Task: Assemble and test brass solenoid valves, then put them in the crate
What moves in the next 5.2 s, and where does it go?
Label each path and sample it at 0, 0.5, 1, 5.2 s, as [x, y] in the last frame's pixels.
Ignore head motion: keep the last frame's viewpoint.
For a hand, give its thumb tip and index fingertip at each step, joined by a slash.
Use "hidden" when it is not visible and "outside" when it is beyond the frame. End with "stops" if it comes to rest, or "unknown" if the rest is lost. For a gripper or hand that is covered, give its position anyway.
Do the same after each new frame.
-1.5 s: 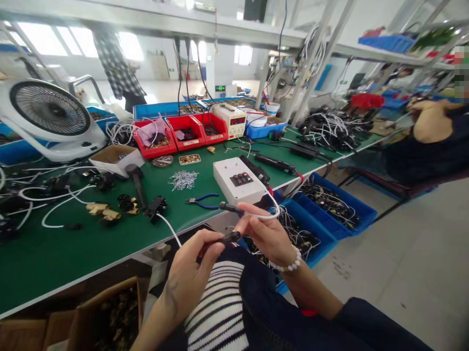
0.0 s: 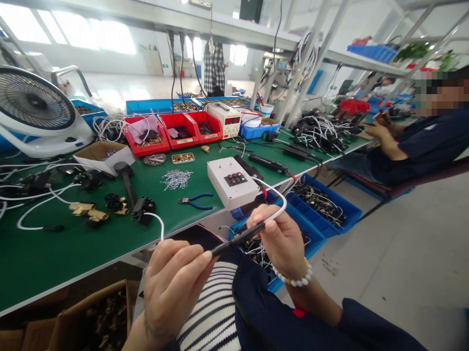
left hand: [207, 253]/[209, 260] [209, 253]/[212, 258] [213, 243]/[213, 249] unknown
right hand: [267, 221]/[255, 221] [259, 216]/[248, 220] [256, 214]/[245, 219] [218, 169]/[220, 165]

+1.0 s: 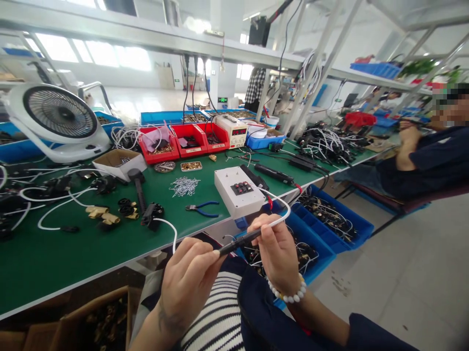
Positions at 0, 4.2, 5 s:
black actuator housing with white cable: [152, 215] hidden [189, 249]
right hand: [264, 225]/[253, 229] [225, 178]/[227, 175] [214, 271]/[213, 212]

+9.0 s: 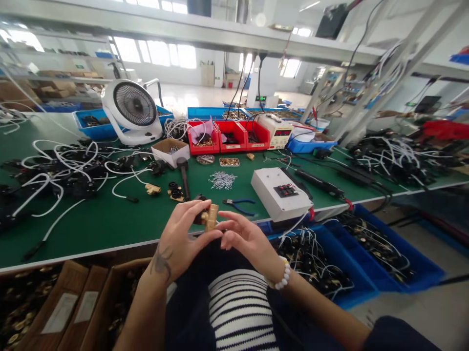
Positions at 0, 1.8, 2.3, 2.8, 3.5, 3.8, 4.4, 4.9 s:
brass valve body with black collar: [208, 216] hidden hidden [244, 230] [245, 231] [245, 241] [241, 244] [235, 243]
blue-handled cutting pliers: [238, 206] [253, 216] [270, 228] [327, 256] [288, 250] [287, 252] [282, 250] [277, 248]
right hand: [224, 233]/[217, 215] [275, 216]/[261, 229] [289, 239]/[253, 252] [292, 267]/[277, 242] [274, 233]/[266, 270] [274, 237]/[262, 272] [269, 239]/[262, 269] [261, 235]/[258, 275]

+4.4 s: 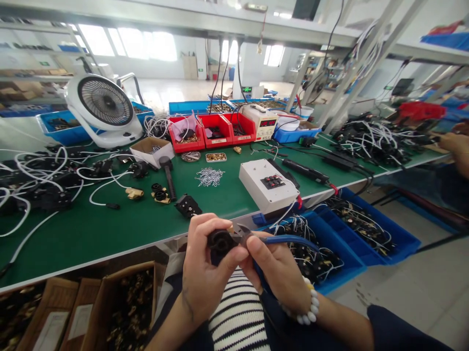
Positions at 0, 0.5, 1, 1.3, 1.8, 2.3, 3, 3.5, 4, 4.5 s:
brass valve body with black collar: [221, 244] [214, 243] [213, 241] [211, 246] [212, 247] [211, 233] [211, 239] [204, 240] [166, 227] [162, 228]
blue-handled cutting pliers: [262, 246] [257, 244] [253, 241] [251, 241] [253, 241] [247, 222] [251, 222] [243, 211] [245, 196] [239, 201]
left hand: [242, 244]/[229, 225] [237, 245]/[220, 223] [235, 242]/[221, 220] [232, 239]/[223, 233] [228, 236]/[223, 237] [227, 235]/[219, 220] [223, 246]/[218, 221] [225, 245]/[210, 216] [175, 228]/[163, 206] [169, 228]/[160, 207]
right hand: [248, 235]/[246, 266] [240, 232]/[241, 273] [235, 229]/[236, 269] [232, 228]/[234, 270] [235, 225]/[236, 269] [238, 206]/[232, 240] [243, 202]/[233, 231] [225, 209]/[227, 223] [233, 194]/[231, 197] [228, 203]/[226, 204]

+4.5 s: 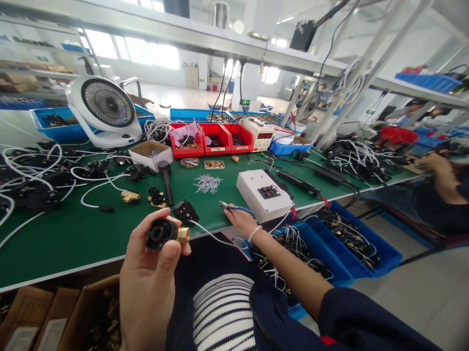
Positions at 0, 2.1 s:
brass valve body with black collar: [166, 234] [234, 240]
left hand: [173, 234]/[164, 212] [201, 234]/[205, 235]
right hand: [224, 210]/[222, 212] [234, 259]/[237, 229]

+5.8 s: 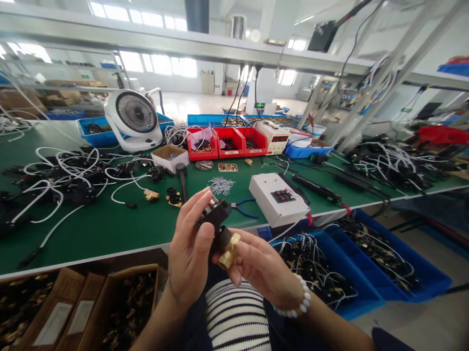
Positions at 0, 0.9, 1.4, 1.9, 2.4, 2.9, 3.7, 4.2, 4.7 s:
black actuator housing with white cable: hidden [216, 218] [226, 211] [229, 212] [204, 210] [203, 210] [210, 217] [209, 219] [208, 223]
brass valve body with black collar: [227, 248] [228, 242] [240, 240] [244, 239] [210, 219] [210, 219] [221, 238] [223, 240] [221, 245]
small silver metal pin: hidden hidden hidden hidden hidden [219, 188] [220, 214] [214, 221] [206, 230]
right hand: [236, 242]/[218, 238] [231, 238]/[228, 226] [261, 216]/[242, 208] unknown

